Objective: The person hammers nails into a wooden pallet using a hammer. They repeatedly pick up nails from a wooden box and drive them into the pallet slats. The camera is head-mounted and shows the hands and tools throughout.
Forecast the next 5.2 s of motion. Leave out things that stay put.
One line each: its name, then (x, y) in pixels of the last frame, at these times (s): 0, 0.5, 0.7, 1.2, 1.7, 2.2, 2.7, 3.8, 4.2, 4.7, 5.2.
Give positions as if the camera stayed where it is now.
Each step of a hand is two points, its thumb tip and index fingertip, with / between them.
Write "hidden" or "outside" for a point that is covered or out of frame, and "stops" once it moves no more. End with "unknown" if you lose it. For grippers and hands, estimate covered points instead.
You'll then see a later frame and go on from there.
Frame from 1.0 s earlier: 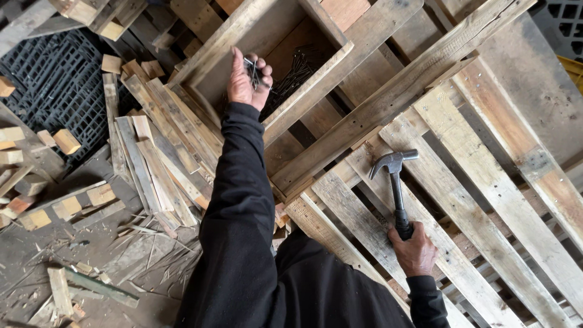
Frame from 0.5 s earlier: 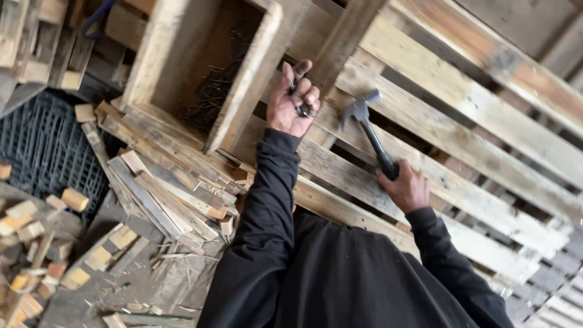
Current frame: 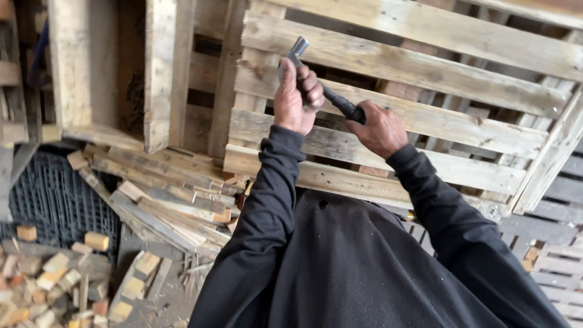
claw hammer with black grip: (326, 93) (486, 138) (498, 145) (498, 145) (498, 145) (498, 145) (471, 144) (451, 97) (488, 69) (532, 76) (473, 66)
handful of nails: (302, 88) (388, 125) (408, 129) (391, 134) (380, 133) (389, 115) (399, 96) (410, 31) (411, 36) outside outside
single steel nail: hidden hidden hidden hidden (399, 158) (425, 148) hidden (430, 24) (432, 29) (435, 29) (439, 29)
left hand: (283, 61)/(303, 75) (386, 97)/(401, 94) (397, 99)/(411, 109) (386, 102)/(399, 114) (378, 97)/(387, 114) (417, 154)/(411, 158) (412, 82)/(408, 84) (430, 32)/(428, 27) (430, 37)/(429, 32) outside outside
right hand: (348, 126)/(363, 113) (463, 168)/(482, 162) (446, 161)/(451, 153) (399, 149)/(399, 143) (400, 168)/(401, 167) (429, 153)/(431, 147) (444, 182)/(472, 180) (429, 130)/(423, 140) (449, 113)/(441, 120) (466, 116)/(465, 106) (489, 109)/(475, 109)

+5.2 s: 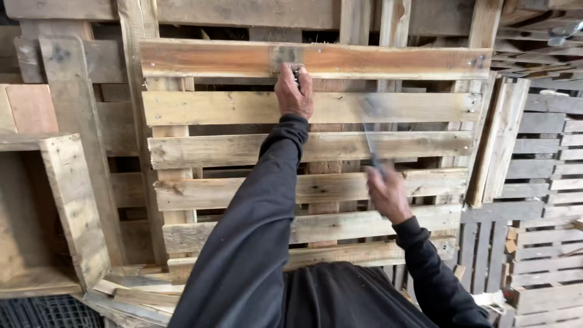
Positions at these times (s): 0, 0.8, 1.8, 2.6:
claw hammer with black grip: (372, 141) (420, 130) (358, 160) (478, 201)
handful of nails: (297, 77) (295, 83) (297, 103) (287, 67)
left hand: (304, 64)/(298, 67) (290, 61)/(296, 64) (319, 105)/(317, 101) (295, 65)/(296, 58)
right hand: (399, 173)/(390, 170) (384, 166)/(383, 165) (356, 185)/(356, 191) (386, 192)/(378, 185)

